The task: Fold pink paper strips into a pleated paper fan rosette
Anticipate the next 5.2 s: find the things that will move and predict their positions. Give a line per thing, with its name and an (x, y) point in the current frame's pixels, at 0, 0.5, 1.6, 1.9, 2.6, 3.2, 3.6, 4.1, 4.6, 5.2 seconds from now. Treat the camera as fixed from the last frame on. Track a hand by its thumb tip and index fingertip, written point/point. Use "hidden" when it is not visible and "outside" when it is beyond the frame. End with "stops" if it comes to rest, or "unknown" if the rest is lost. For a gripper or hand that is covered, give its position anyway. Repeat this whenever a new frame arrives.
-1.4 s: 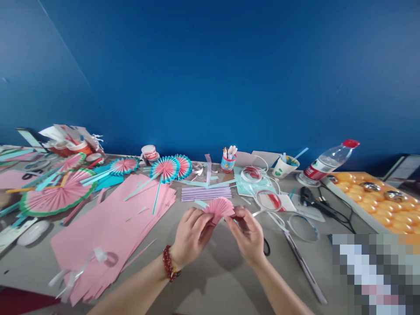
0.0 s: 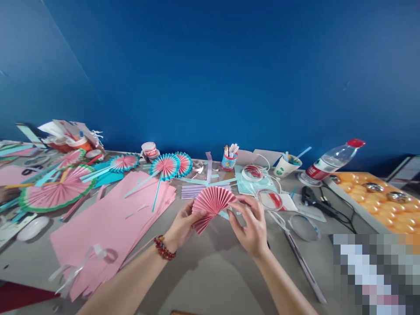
pleated pink paper fan with teal and lilac rim: (213, 207) (211, 204) (201, 200) (202, 201) (202, 208) (208, 214) (206, 212) (208, 218) (207, 226) (207, 229)
left hand: (206, 210)/(205, 200) (203, 205)/(201, 199) (200, 203)/(200, 201) (203, 207)/(201, 200) (197, 201)/(197, 199) (203, 207)/(201, 202) (200, 204)/(198, 201) (206, 210)/(205, 204) (208, 216)/(208, 204) (206, 218)/(205, 202)
right hand: (234, 212)/(230, 205) (230, 213)/(225, 211) (212, 224)/(213, 220) (217, 220)/(214, 217) (224, 217)/(221, 220) (232, 212)/(229, 210) (224, 219)/(222, 207) (226, 220)/(215, 206) (224, 228)/(214, 214) (221, 232)/(213, 218)

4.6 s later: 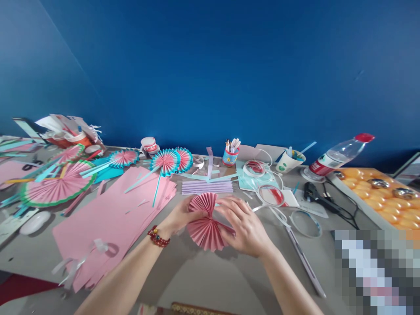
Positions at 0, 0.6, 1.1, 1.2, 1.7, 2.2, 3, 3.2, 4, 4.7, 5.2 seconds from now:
pleated pink paper fan with teal and lilac rim: (208, 221) (208, 224) (207, 227) (206, 227) (205, 221) (205, 218) (206, 212) (206, 212) (205, 210) (208, 233) (213, 220)
left hand: (208, 212)/(208, 200) (206, 214)/(206, 198) (208, 217)/(208, 201) (208, 217)/(207, 200) (207, 212)/(204, 196) (206, 208)/(203, 193) (205, 202)/(200, 190) (205, 202)/(198, 189) (200, 198)/(199, 192) (211, 214)/(216, 215) (213, 218)/(216, 213)
right hand: (224, 224)/(214, 210) (221, 228)/(214, 214) (226, 216)/(218, 217) (226, 216)/(219, 218) (225, 219)/(222, 221) (226, 217)/(220, 219) (216, 225)/(214, 212) (218, 223)/(215, 214) (223, 215)/(220, 214) (224, 217)/(221, 201) (244, 198)/(232, 192)

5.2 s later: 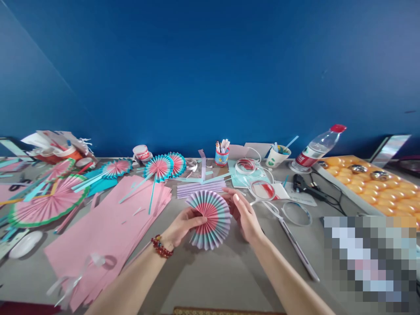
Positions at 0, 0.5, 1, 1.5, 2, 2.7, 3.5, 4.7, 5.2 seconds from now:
pleated pink paper fan with teal and lilac rim: (207, 220) (205, 203) (203, 208) (201, 194) (202, 196) (202, 194) (201, 195) hidden (173, 209)
left hand: (207, 218)/(210, 212) (191, 199)/(193, 201) (196, 202)/(197, 197) (190, 194)/(189, 191) (193, 197)/(191, 197) (198, 201)/(194, 197) (199, 203)/(193, 199) unknown
right hand: (234, 195)/(224, 190) (215, 211)/(217, 193) (220, 205)/(218, 191) (212, 213)/(212, 203) (208, 213)/(211, 205) (207, 212)/(211, 209) (206, 214)/(209, 207) (231, 222)/(222, 213) (236, 226)/(225, 215)

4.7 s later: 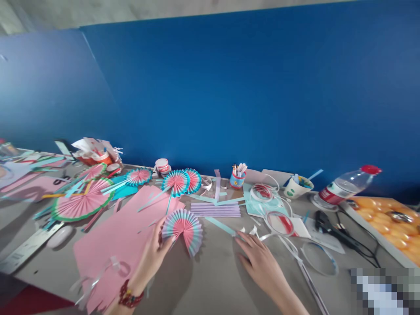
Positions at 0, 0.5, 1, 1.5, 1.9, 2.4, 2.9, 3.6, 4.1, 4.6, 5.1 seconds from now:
right hand: (242, 252)/(234, 239) (248, 258)/(237, 243) (265, 222)/(258, 213) (277, 221)/(270, 213) (277, 223)/(270, 216) (268, 218)/(266, 220) (285, 221)/(281, 214) (279, 223)/(272, 219) (278, 226)/(273, 220) (277, 225)/(273, 218) (281, 225)/(275, 217)

